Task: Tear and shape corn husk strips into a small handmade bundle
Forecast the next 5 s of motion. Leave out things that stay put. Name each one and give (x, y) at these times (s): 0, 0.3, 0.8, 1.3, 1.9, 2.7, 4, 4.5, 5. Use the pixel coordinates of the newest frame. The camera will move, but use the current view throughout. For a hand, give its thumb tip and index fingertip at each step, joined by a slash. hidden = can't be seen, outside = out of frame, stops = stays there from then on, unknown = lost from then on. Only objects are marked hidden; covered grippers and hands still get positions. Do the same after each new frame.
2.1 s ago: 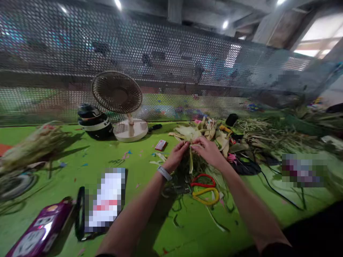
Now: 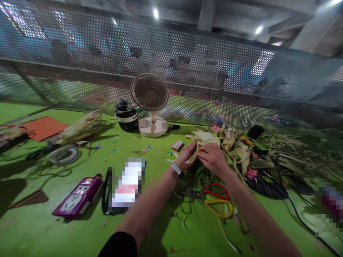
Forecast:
small bundle of corn husk strips: (197, 150) (196, 150) (201, 145) (200, 145) (202, 145) (201, 145) (198, 146) (205, 144) (209, 143)
left hand: (198, 143)/(198, 143) (199, 143)/(199, 143) (200, 144)/(200, 144) (198, 143)/(200, 144) (201, 143)/(201, 144) (201, 144)/(200, 144) (200, 143)/(199, 140) (208, 148)/(206, 148) (210, 152)/(208, 153)
right hand: (199, 154)/(194, 154) (198, 158)/(193, 157) (208, 145)/(204, 141) (202, 152)/(196, 152) (208, 145)/(206, 146) (204, 153)/(199, 149) (205, 155)/(195, 148) (208, 144)/(207, 144) (206, 141)/(208, 145)

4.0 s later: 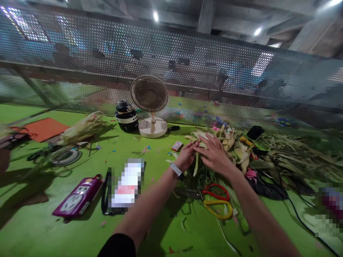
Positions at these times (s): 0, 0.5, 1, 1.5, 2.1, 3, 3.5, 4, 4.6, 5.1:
small bundle of corn husk strips: (197, 146) (205, 145) (208, 144) (207, 144) (205, 143) (208, 144) (209, 143) (198, 140) (204, 143) (206, 144)
left hand: (200, 144)/(198, 141) (207, 148)/(205, 149) (209, 152)/(208, 154) (208, 152)/(206, 153) (207, 149)/(207, 148) (209, 152)/(208, 151) (207, 152)/(207, 151) (200, 143)/(199, 142) (204, 147)/(203, 145) (208, 151)/(207, 148)
right hand: (204, 156)/(194, 149) (207, 144)/(206, 145) (206, 142)/(207, 146) (205, 142)/(205, 145) (206, 142)/(205, 142) (210, 141)/(209, 143) (211, 140)/(210, 143) (216, 141)/(213, 141) (210, 140)/(210, 138) (211, 140)/(210, 143)

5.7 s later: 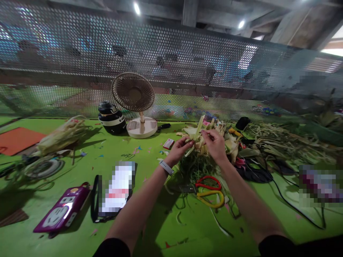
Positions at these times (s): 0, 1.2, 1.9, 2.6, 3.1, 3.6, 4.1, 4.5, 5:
small bundle of corn husk strips: (194, 139) (191, 140) (180, 150) stops
left hand: (194, 143)/(194, 141) (192, 144)/(190, 141) (181, 152)/(179, 150) stops
right hand: (203, 132)/(201, 134) (194, 138)/(198, 142) (186, 146)/(191, 149) (186, 145)/(188, 150) (184, 149)/(186, 153) stops

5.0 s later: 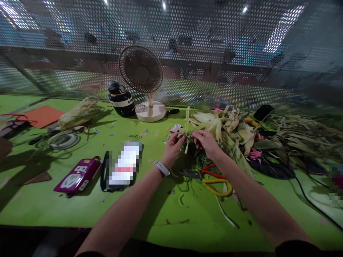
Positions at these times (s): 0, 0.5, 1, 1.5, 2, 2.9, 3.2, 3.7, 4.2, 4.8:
small bundle of corn husk strips: (187, 133) (187, 132) (184, 132) (186, 132) (193, 134) (194, 136) (187, 129) (183, 129) stops
left hand: (187, 137)/(185, 135) (187, 137)/(185, 135) (184, 135)/(183, 132) (186, 135)/(184, 133) (193, 142)/(190, 138) (193, 142)/(189, 137) (186, 136)/(183, 132) stops
right hand: (191, 133)/(193, 138) (191, 133)/(193, 138) (187, 138)/(189, 139) (193, 134)/(194, 136) (194, 130)/(196, 134) (195, 129)/(194, 132) (188, 122)/(187, 126) (184, 123)/(183, 126) (184, 123)/(185, 128) (198, 114)/(196, 115)

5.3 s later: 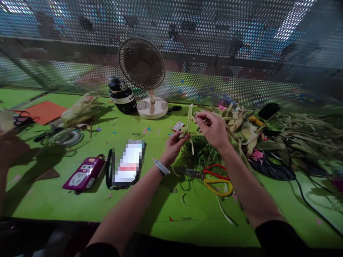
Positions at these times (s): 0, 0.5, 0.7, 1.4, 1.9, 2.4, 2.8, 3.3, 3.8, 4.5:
small bundle of corn husk strips: (189, 132) (191, 140) (192, 141) (192, 143) (189, 135) (191, 132) (185, 130) (181, 129) stops
left hand: (189, 138)/(186, 134) (191, 141)/(191, 137) (192, 143)/(193, 136) (190, 144)/(192, 138) (194, 142)/(194, 138) (190, 139)/(189, 134) (186, 135)/(184, 130) (182, 132)/(180, 128) (179, 131)/(177, 127) (179, 131)/(178, 128)
right hand: (199, 119)/(195, 118) (185, 130)/(186, 122) (185, 133)/(183, 125) (186, 132)/(188, 126) (185, 129)/(183, 117) (188, 123)/(187, 120) (189, 124)/(187, 122) (190, 124)/(187, 122) (188, 130)/(186, 130) (189, 133)/(186, 132)

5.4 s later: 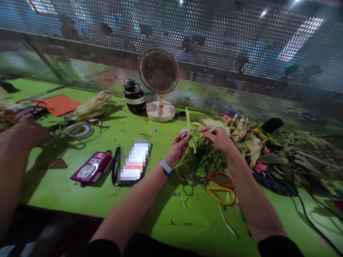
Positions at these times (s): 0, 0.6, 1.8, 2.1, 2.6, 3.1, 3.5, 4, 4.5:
small bundle of corn husk strips: (190, 133) (189, 131) (186, 131) (186, 131) (187, 132) (188, 134) (189, 135) (197, 138) (198, 134)
left hand: (190, 137)/(187, 133) (189, 136)/(187, 131) (185, 133)/(183, 132) (186, 134)/(183, 132) (188, 135)/(185, 131) (190, 137)/(186, 133) (190, 137)/(187, 133) (197, 144)/(196, 138) (197, 143)/(195, 139)
right hand: (202, 133)/(201, 133) (199, 132)/(197, 131) (196, 140)/(193, 139) (195, 141)/(192, 140) (202, 143)/(200, 145) (196, 140)/(196, 137) (194, 139)/(194, 142) (207, 131)/(199, 124) (197, 131)/(199, 135)

